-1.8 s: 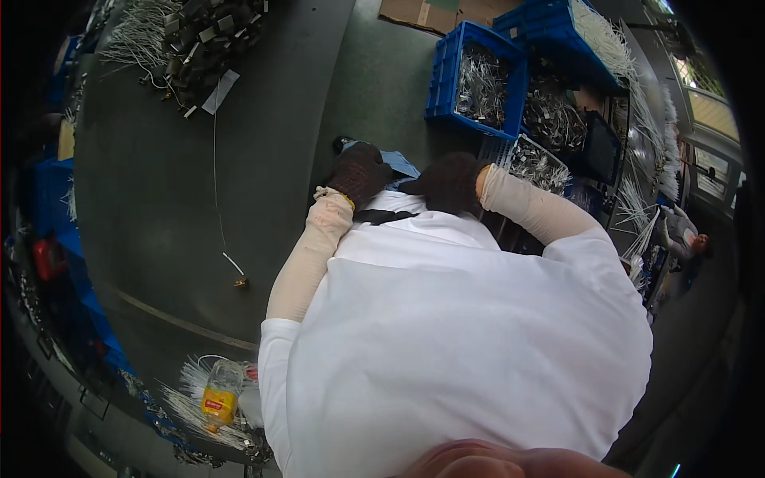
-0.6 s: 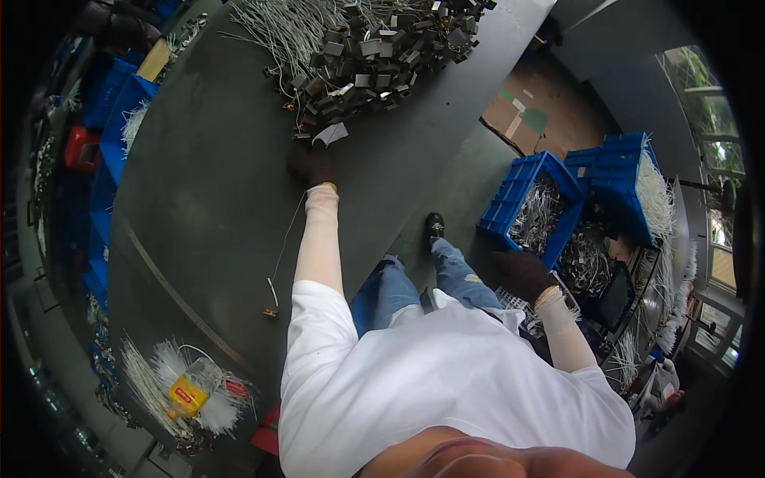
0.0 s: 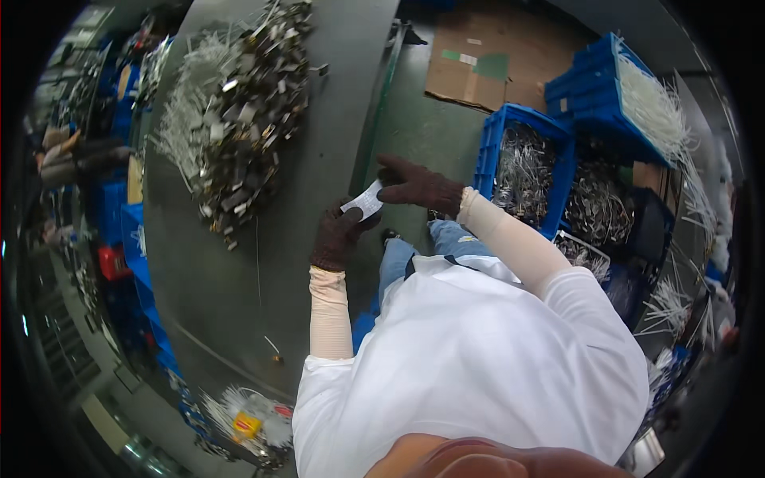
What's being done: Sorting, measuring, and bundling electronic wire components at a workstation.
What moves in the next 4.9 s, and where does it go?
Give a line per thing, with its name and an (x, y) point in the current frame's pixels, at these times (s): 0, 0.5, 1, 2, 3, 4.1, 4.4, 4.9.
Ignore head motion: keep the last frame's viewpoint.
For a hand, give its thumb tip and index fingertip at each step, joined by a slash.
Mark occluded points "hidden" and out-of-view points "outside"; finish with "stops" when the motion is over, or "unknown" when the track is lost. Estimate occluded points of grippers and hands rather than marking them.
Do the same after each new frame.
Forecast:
white paper slip: (365, 201) (429, 90) (402, 36) (327, 31) (377, 30) (381, 30) (363, 29) (329, 24)
left hand: (353, 209)/(359, 201) (395, 108)/(391, 106) (371, 76)/(369, 56) (378, 79)/(377, 56) stops
right hand: (384, 196)/(384, 158) (436, 102)/(434, 102) (402, 46)/(400, 47) (334, 37)/(332, 32) (381, 38)/(379, 34) (387, 38)/(382, 35) (370, 35)/(365, 31) (326, 32)/(330, 29)

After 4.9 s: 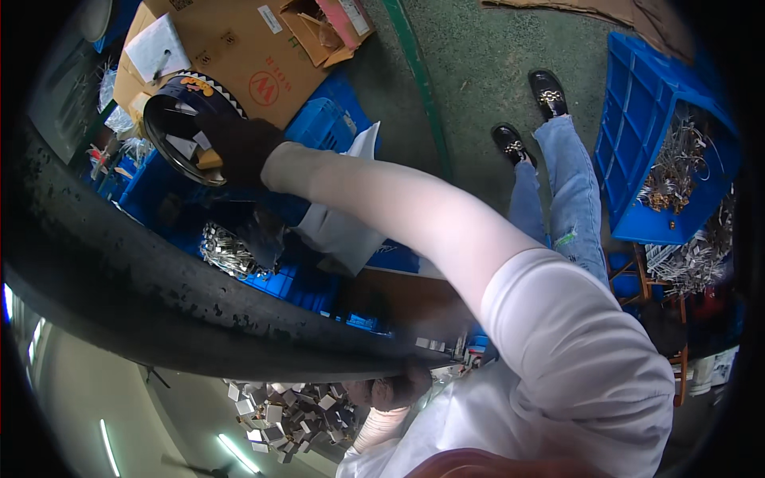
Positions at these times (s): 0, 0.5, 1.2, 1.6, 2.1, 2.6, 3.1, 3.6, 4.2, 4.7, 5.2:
long wire with metal terminal block: hidden hidden (396, 343) (401, 324) (387, 350) stops
bunch of white sleeve tubes: hidden hidden hidden hidden hidden hidden (516, 305) (504, 357) (496, 356) (496, 358) (500, 364)
left hand: (410, 361)/(379, 375) (404, 344)/(390, 347) (425, 351)/(415, 350) (438, 339)/(437, 337) (434, 358)/(436, 356) (518, 296)/(528, 301) (518, 307)/(521, 304) (505, 359)/(506, 354) (499, 357)/(500, 353) (497, 364)/(497, 358) (502, 358)/(503, 354)
right hand: (210, 161)/(206, 126) (546, 180)/(540, 134) (591, 219)/(574, 210) (505, 317)/(499, 298) (465, 298)/(460, 283) (479, 305)/(477, 294) (475, 356)/(473, 347) (486, 370)/(482, 366) (496, 360)/(496, 355) (501, 352)/(500, 356) (497, 372)/(497, 370)

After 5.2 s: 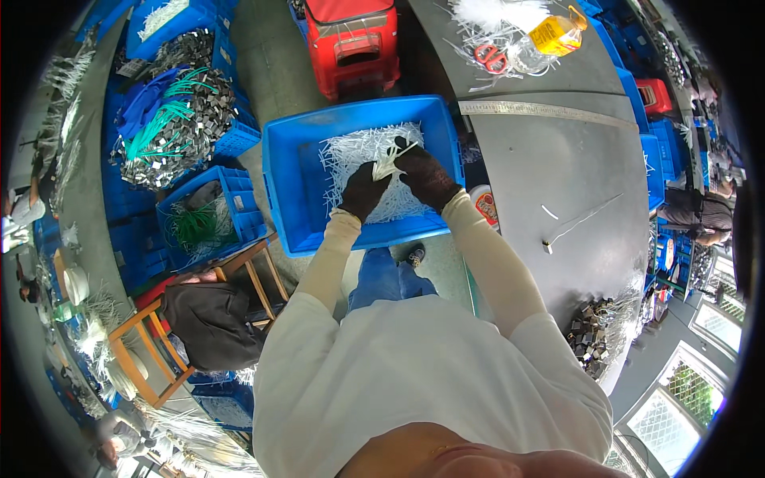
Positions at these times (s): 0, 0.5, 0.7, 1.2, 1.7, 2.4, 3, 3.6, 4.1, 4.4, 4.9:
bunch of white sleeve tubes: (387, 165) (373, 175) (366, 165) (382, 166) (385, 181) (396, 167) (446, 183) (503, 232) (392, 200) (400, 200) (482, 279)
left hand: (389, 175)/(382, 166) (381, 180)/(375, 173) (381, 176)/(377, 168) (392, 180)/(397, 174) (394, 177)/(401, 170) (405, 160)/(409, 157) (460, 183)/(460, 185) (510, 234)/(509, 236) (390, 218)/(393, 214) (394, 212)/(398, 210) (469, 284)/(470, 280)
right hand: (395, 169)/(387, 152) (408, 162)/(394, 146) (408, 168)/(392, 150) (391, 156)/(384, 139) (399, 153)/(395, 135) (431, 159)/(436, 150) (538, 206)/(539, 207) (498, 316)/(508, 312) (397, 383)/(398, 377) (382, 380)/(380, 377) (303, 326)/(299, 323)

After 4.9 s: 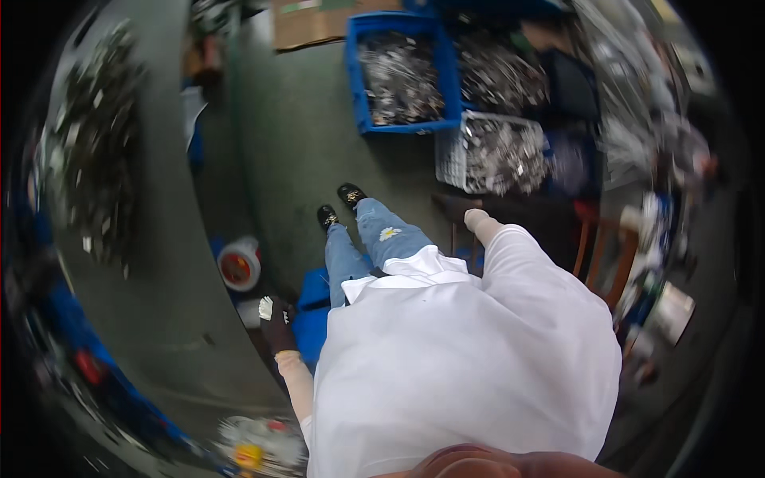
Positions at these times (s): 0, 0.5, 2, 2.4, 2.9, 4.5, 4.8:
bunch of white sleeve tubes: (269, 310) (271, 206) (194, 224) (188, 241) (200, 225) (308, 302) hidden
wooden chair with black cloth: (556, 237) (556, 237) (463, 228) (436, 198) (339, 166) hidden hidden
left hand: (281, 302)/(279, 304) (283, 218)/(283, 214) (207, 219)/(211, 222) (198, 232)/(201, 235) (209, 222)/(209, 222) (311, 288)/(305, 289) (258, 271)/(256, 273)
right hand: (453, 221)/(454, 220) (453, 296)/(457, 295) (374, 238)/(377, 238) (369, 229)/(371, 229) (350, 191)/(351, 188) (323, 145)/(326, 145) (280, 146)/(283, 145)

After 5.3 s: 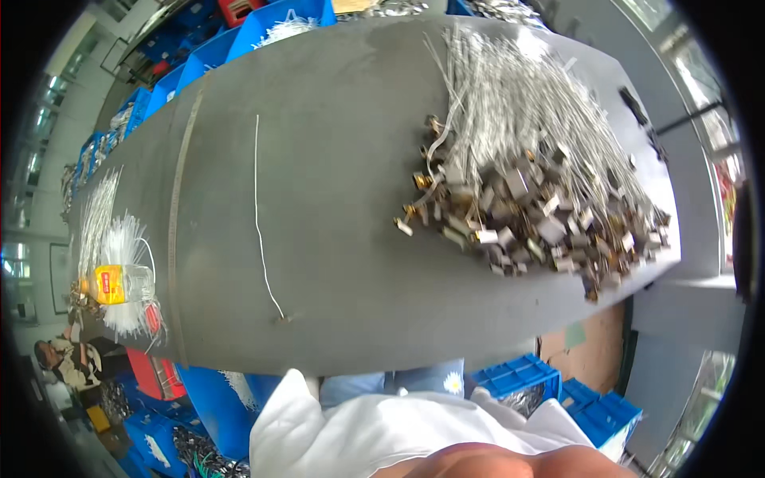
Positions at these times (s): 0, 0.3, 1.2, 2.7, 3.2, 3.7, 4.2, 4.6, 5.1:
long wire with metal terminal block: (257, 221) (257, 221) (257, 221) (404, 350) (394, 332) (393, 337) (392, 345) (391, 348) (293, 254)
bunch of white sleeve tubes: hidden hidden (400, 200) (287, 266) (267, 253) (268, 258) (264, 262) (274, 262) (354, 312)
left hand: (327, 293)/(324, 286) (314, 355)/(313, 347) (403, 208)/(391, 198) (294, 259)/(300, 251) (270, 243)/(275, 236) (272, 247)/(275, 244) (270, 252)/(272, 251) (279, 257)/(285, 252) (365, 323)/(376, 315)
right hand: (456, 353)/(455, 348) (481, 346)/(480, 341) (532, 259)/(536, 249) (469, 417)/(466, 404) (475, 416)/(473, 406) (482, 415)/(479, 406) (485, 414)/(482, 406) (483, 413)/(480, 406) (394, 350)/(383, 336)

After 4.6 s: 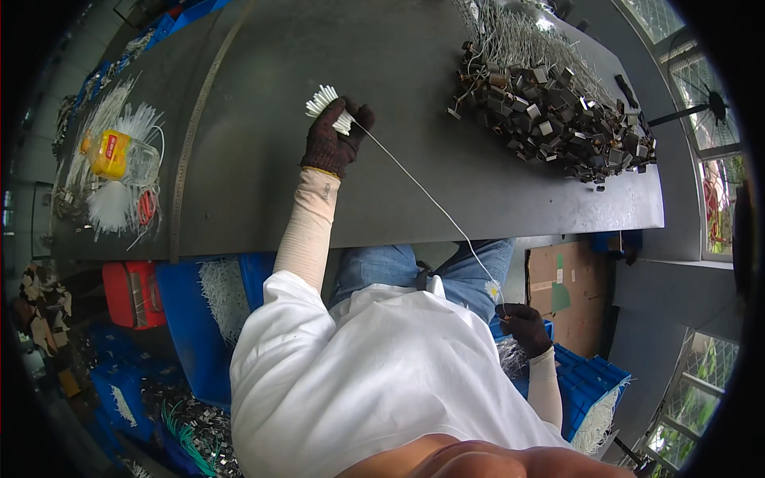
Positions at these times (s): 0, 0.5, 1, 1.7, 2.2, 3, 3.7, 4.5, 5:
long wire with metal terminal block: (435, 203) (358, 95) (399, 86) stops
bunch of white sleeve tubes: (330, 109) (399, 168) (374, 142) (444, 154) (394, 110) (374, 101) (415, 141) (417, 159) (343, 153)
long wire with metal terminal block: hidden hidden hidden (497, 164) (464, 213) (457, 209) (441, 166) (407, 96) (427, 73)
left hand: (338, 104)/(343, 102) (408, 181)/(421, 172) (393, 152)/(388, 153) (458, 154)/(462, 157) (406, 102)/(413, 101) (387, 93)/(392, 91) (430, 142)/(436, 141) (427, 186)/(441, 169) (361, 151)/(359, 153)
right hand: (506, 315)/(500, 310) (436, 209)/(424, 198) (444, 152)/(452, 141) (517, 271)/(514, 268) (504, 325)/(502, 328) (509, 321)/(509, 325) (492, 266)/(481, 255) (447, 175)/(450, 159) (397, 159)/(405, 150)

